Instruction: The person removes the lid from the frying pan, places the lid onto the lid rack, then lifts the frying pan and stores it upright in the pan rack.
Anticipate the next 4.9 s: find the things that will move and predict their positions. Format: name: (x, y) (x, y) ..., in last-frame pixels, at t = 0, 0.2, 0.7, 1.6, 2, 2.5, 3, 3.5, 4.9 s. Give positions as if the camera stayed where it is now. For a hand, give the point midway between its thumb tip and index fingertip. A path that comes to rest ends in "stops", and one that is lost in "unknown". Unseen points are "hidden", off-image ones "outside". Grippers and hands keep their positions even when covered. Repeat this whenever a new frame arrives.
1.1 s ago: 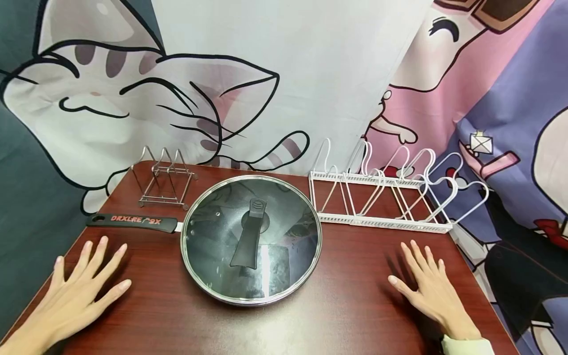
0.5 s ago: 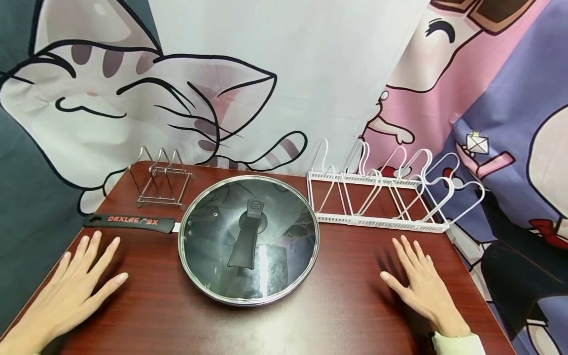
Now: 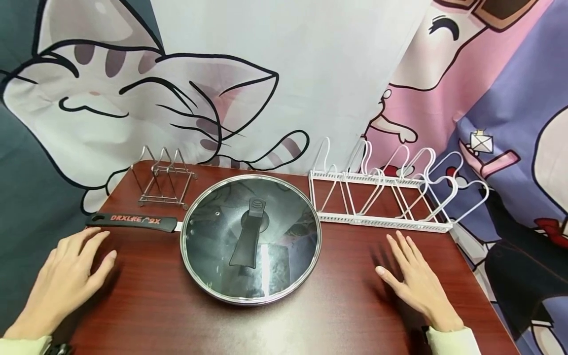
left hand: (107, 245) (105, 237) (118, 225) (130, 226) stops
right hand: (384, 254) (383, 250) (372, 246) (320, 233) (290, 226) (262, 204) (240, 207) (242, 214) (246, 214)

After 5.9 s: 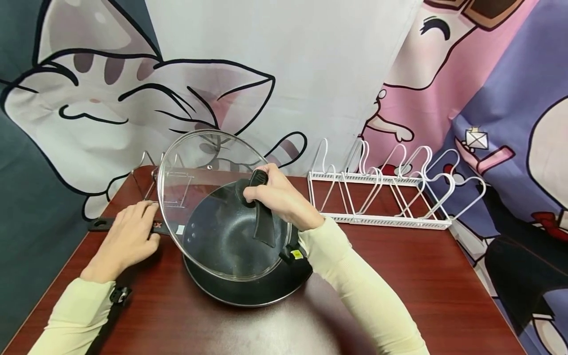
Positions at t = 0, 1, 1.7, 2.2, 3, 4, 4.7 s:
glass lid with black handle: (225, 205) (202, 162) (181, 131) (142, 119) (108, 104) (123, 137) (133, 143)
left hand: (151, 220) (166, 193) (132, 176) stops
right hand: (249, 188) (239, 154) (216, 134) (178, 128) (153, 116) (156, 135) (163, 142)

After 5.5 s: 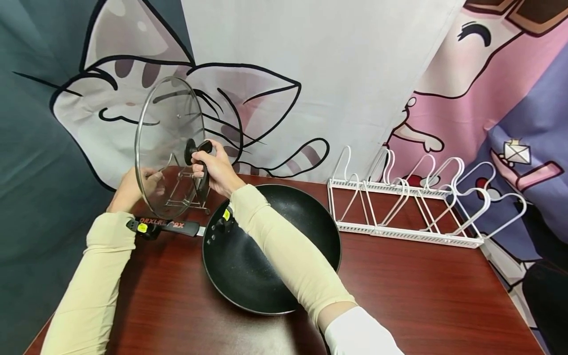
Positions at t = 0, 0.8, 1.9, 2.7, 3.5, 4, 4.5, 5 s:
left hand: (159, 176) (154, 174) (156, 175) (145, 190) (157, 218) (162, 224) (180, 231) (175, 236)
right hand: (195, 146) (198, 141) (204, 147) (239, 155) (316, 204) (340, 236) (332, 241) (331, 239)

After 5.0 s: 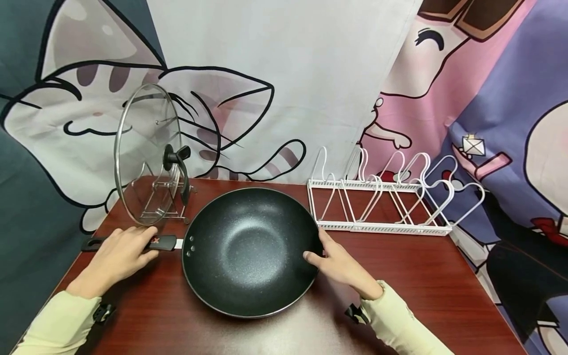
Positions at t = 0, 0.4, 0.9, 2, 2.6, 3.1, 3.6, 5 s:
black frying pan: (252, 252) (252, 252) (251, 251) (252, 245) (253, 245) (256, 246) (257, 246) (261, 240)
left hand: (153, 248) (163, 247) (171, 247) (175, 264) (174, 278) (176, 290) (185, 298) (239, 313)
right hand: (311, 238) (311, 237) (309, 235) (302, 219) (299, 213) (297, 210) (290, 204) (271, 187)

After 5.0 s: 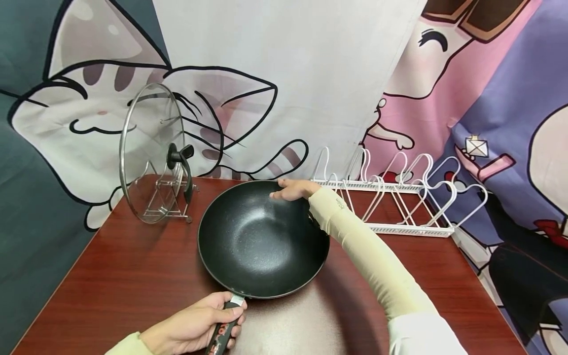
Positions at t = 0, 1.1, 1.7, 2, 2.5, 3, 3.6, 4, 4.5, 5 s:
black frying pan: (263, 239) (264, 234) (264, 232) (263, 230) (263, 221) (264, 217) stops
left hand: (241, 311) (266, 306) (268, 303) (269, 299) (270, 285) (271, 278) (274, 274) stops
right hand: (273, 186) (263, 180) (264, 179) (264, 181) (275, 209) (279, 268) (250, 316) (252, 318) (250, 318) (247, 315)

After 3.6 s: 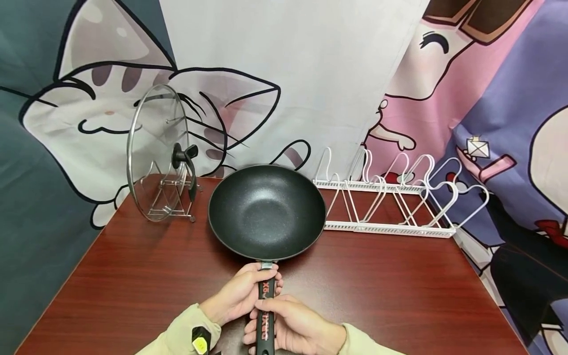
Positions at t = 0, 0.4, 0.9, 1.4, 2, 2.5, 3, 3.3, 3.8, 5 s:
black frying pan: (267, 213) (267, 213) (267, 212) (267, 213) (267, 211) (268, 208) (267, 198) (269, 188) (268, 180) (259, 169)
left hand: (276, 271) (279, 270) (279, 270) (276, 269) (274, 267) (275, 266) (278, 258) (280, 251) stops

